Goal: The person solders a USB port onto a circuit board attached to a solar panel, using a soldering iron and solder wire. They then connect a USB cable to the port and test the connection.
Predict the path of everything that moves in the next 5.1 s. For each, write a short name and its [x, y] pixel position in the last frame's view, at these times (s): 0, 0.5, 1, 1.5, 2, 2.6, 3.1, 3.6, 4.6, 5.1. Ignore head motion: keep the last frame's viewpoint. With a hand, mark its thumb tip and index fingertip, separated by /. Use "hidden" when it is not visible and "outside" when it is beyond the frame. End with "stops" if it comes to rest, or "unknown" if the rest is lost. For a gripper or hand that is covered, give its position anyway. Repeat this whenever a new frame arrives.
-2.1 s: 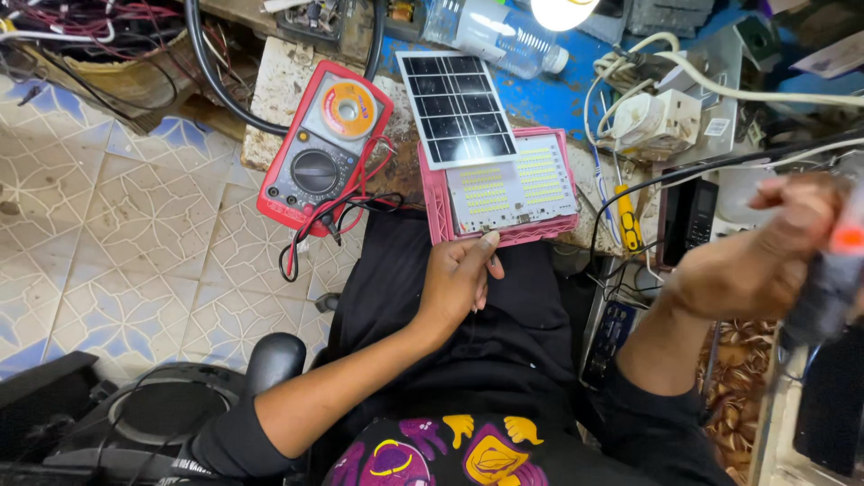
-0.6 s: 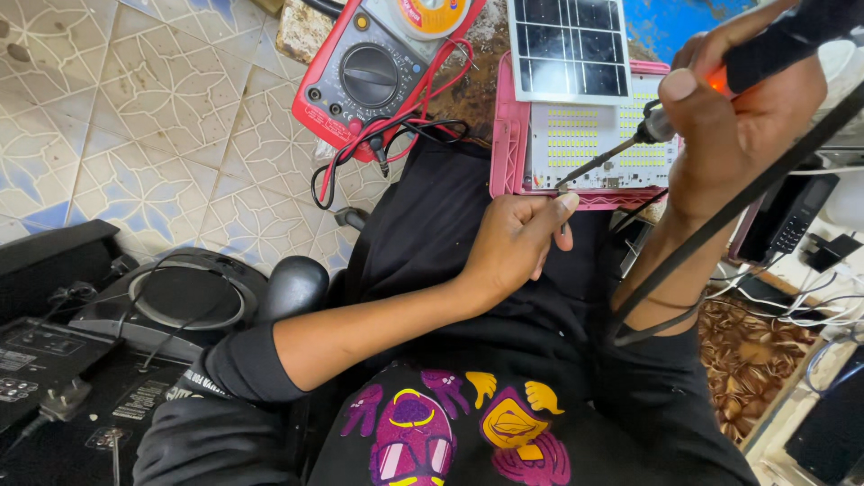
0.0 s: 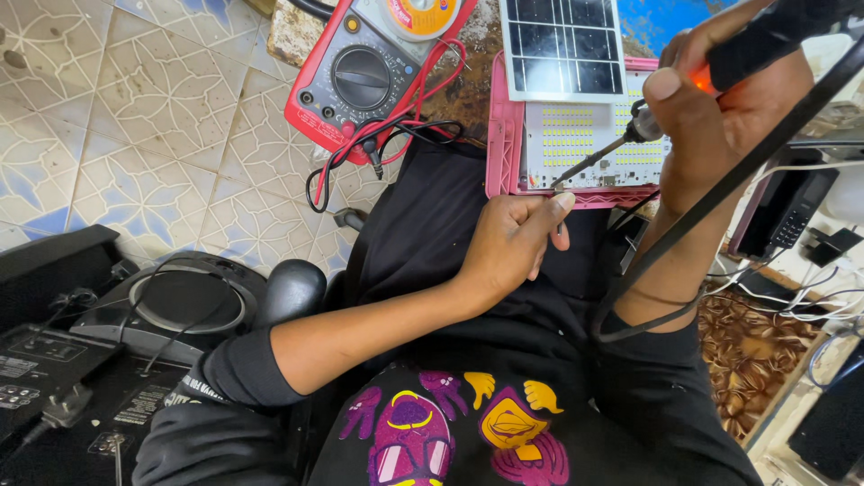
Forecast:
soldering iron: [671, 108] [659, 108] [652, 109] [639, 114] [643, 114] [628, 112] [710, 147] [721, 242] [633, 198] [639, 189]
USB plug with metal port: [558, 192] [558, 192] [557, 192] [559, 190] [562, 189] [555, 189] [559, 202] [577, 216] [564, 214] [564, 219]
left hand: [570, 204]/[560, 259] [569, 202]/[559, 258] [568, 203]/[559, 259] [570, 201]/[561, 258] [571, 200]/[563, 256] [562, 200]/[556, 251] [570, 219]/[558, 266] [590, 238]/[572, 274] [578, 232]/[570, 263] [579, 240]/[563, 265]
right hand: [651, 73]/[681, 85] [632, 76]/[669, 82] [623, 70]/[662, 84] [613, 68]/[652, 91] [617, 85]/[642, 98] [596, 79]/[630, 106] [709, 122]/[761, 83] [712, 287]/[709, 255] [617, 230]/[604, 204] [610, 223]/[610, 198]

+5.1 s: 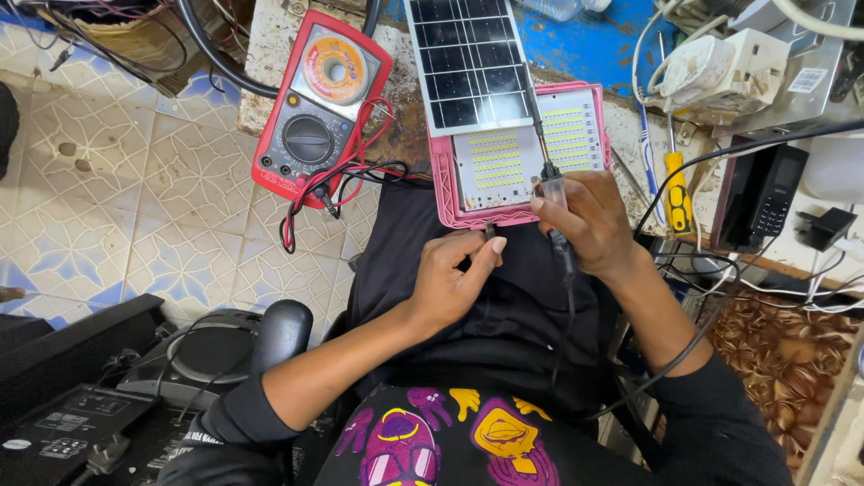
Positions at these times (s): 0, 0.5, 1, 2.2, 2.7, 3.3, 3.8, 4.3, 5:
soldering iron: [555, 196] [567, 200] [567, 213] [655, 210] [672, 188] [627, 177] [588, 163] [593, 160] [601, 163]
USB plug with metal port: [490, 231] [494, 234] [498, 239] [486, 215] [483, 215] [480, 215] stops
white LED circuit board: [528, 153] [531, 167] stops
left hand: [504, 248]/[499, 273] [510, 251]/[497, 281] [511, 253]/[510, 283] [492, 226]/[492, 269] [490, 227]/[488, 271] [486, 227]/[486, 273] [483, 228]/[483, 274] stops
right hand: [538, 230]/[530, 208] [559, 216]/[539, 215] [545, 233]/[540, 223] [666, 212]/[670, 231] [686, 225]/[665, 226] [659, 161]/[646, 168] [605, 143]/[600, 154] [596, 146]/[598, 156] [596, 149]/[606, 158]

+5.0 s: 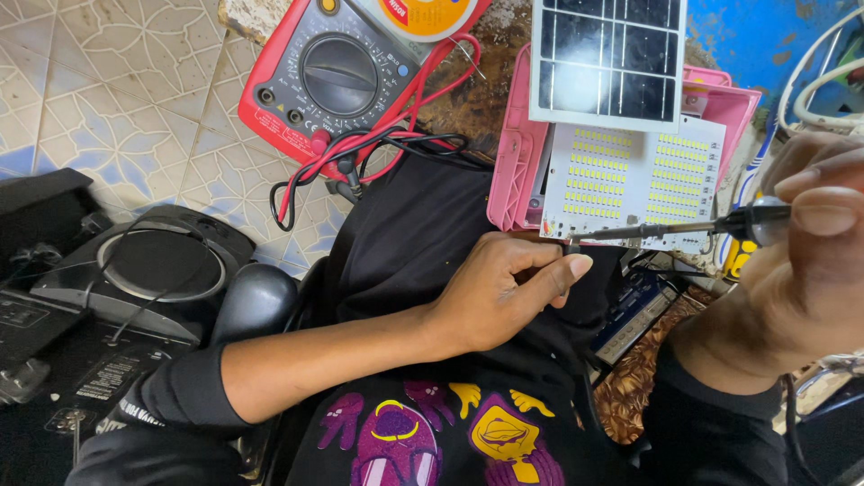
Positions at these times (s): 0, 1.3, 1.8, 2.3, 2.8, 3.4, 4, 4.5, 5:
soldering iron: [769, 221] [749, 214] [742, 210] [790, 215] outside [863, 308] [837, 290] [764, 332] [732, 368]
USB plug with metal port: [572, 246] [573, 246] [575, 244] [575, 243] [578, 239] [596, 237] [605, 238] [598, 243] [593, 248]
left hand: [584, 269]/[552, 316] [585, 269]/[547, 316] [586, 268]/[550, 316] [585, 268]/[550, 315] [589, 262]/[559, 311] [611, 258]/[576, 308] [627, 254]/[604, 308] [618, 254]/[604, 299] [614, 256]/[561, 293]
right hand: [777, 204]/[773, 213] [773, 172]/[781, 193] [754, 158]/[768, 187] [834, 174]/[817, 197] outside outside/[862, 303] outside/[805, 307] [783, 323]/[770, 323] [737, 332]/[732, 316]

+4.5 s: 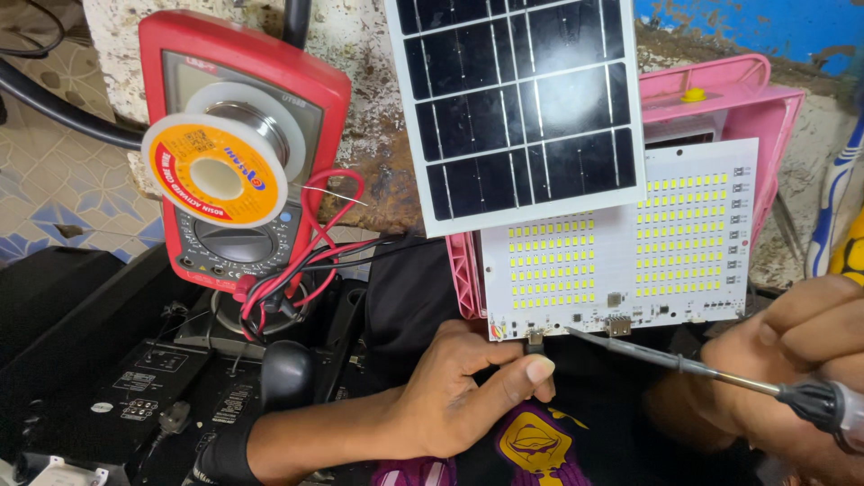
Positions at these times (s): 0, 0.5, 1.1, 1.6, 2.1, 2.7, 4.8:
soldering iron: [826, 405] [806, 427] [805, 426] [790, 344] [723, 359] [716, 359] hidden
USB plug with metal port: [535, 343] [530, 349] [534, 349] [524, 341] [513, 344] [509, 345] [527, 340]
left hand: [543, 371]/[550, 406] [541, 371]/[496, 403] [542, 372]/[506, 410] [530, 372]/[534, 408] [520, 382]/[521, 415] [515, 384]/[518, 417] [532, 367]/[538, 411]
right hand: [858, 395]/[837, 393] [811, 380]/[814, 349] [787, 412]/[808, 439] [817, 349]/[849, 383] [600, 388]/[755, 370] [597, 367]/[759, 376] unknown

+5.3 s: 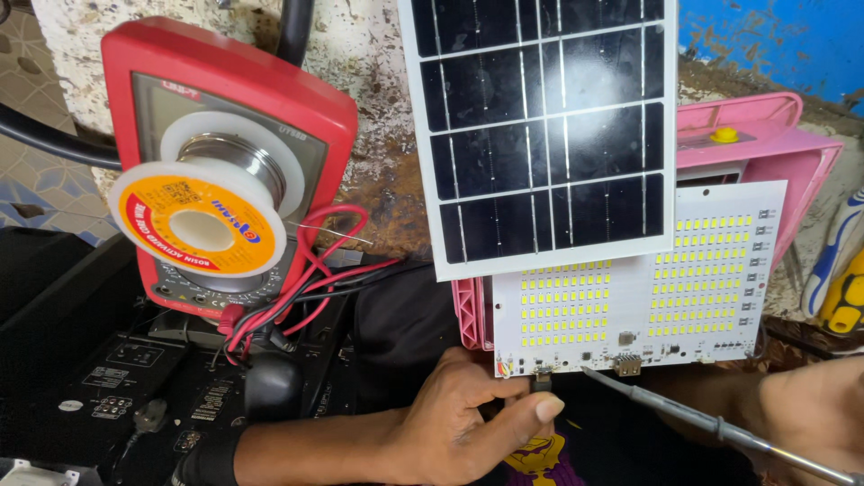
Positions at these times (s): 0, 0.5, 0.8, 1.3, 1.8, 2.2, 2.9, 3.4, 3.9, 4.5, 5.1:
soldering iron: hidden [768, 448] [775, 447] [823, 451] [828, 429] [813, 411] [799, 372] [803, 373] [811, 396] [642, 331] [634, 302]
USB plug with metal port: [543, 382] [546, 382] [546, 380] [547, 377] [532, 376] stops
left hand: [553, 406]/[536, 445] [557, 403]/[529, 452] [558, 404]/[556, 453] [558, 404]/[555, 450] [543, 406]/[539, 447] [537, 400]/[528, 450] [534, 399]/[521, 454] [537, 399]/[525, 457] [534, 407]/[529, 460] [540, 410]/[529, 465] [541, 409]/[530, 463]

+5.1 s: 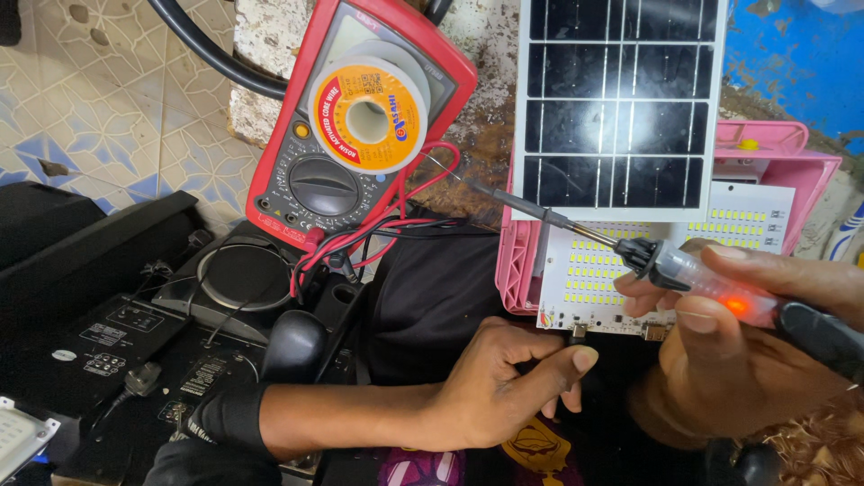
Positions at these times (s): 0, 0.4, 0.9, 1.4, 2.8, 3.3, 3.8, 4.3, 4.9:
soldering iron: [682, 271] [681, 270] [723, 276] [863, 351] [823, 317] [862, 357] outside [834, 449] [831, 447]
USB plug with metal port: [579, 335] [579, 334] [582, 336] [573, 331] [578, 340] [578, 342] [573, 345] stops
left hand: [591, 360]/[571, 415] [590, 361]/[572, 418] [595, 361]/[576, 416] [584, 355]/[572, 409] [590, 362]/[570, 414] [590, 363]/[569, 413] [585, 366]/[532, 405] [582, 364]/[540, 411] [582, 370]/[537, 418]
right hand: [714, 285]/[729, 254] [716, 289]/[738, 256] [782, 327]/[782, 275] [851, 321]/outside outside/[863, 298] [825, 300]/[844, 363] [848, 432]/outside [858, 451]/outside [859, 453]/[861, 468]

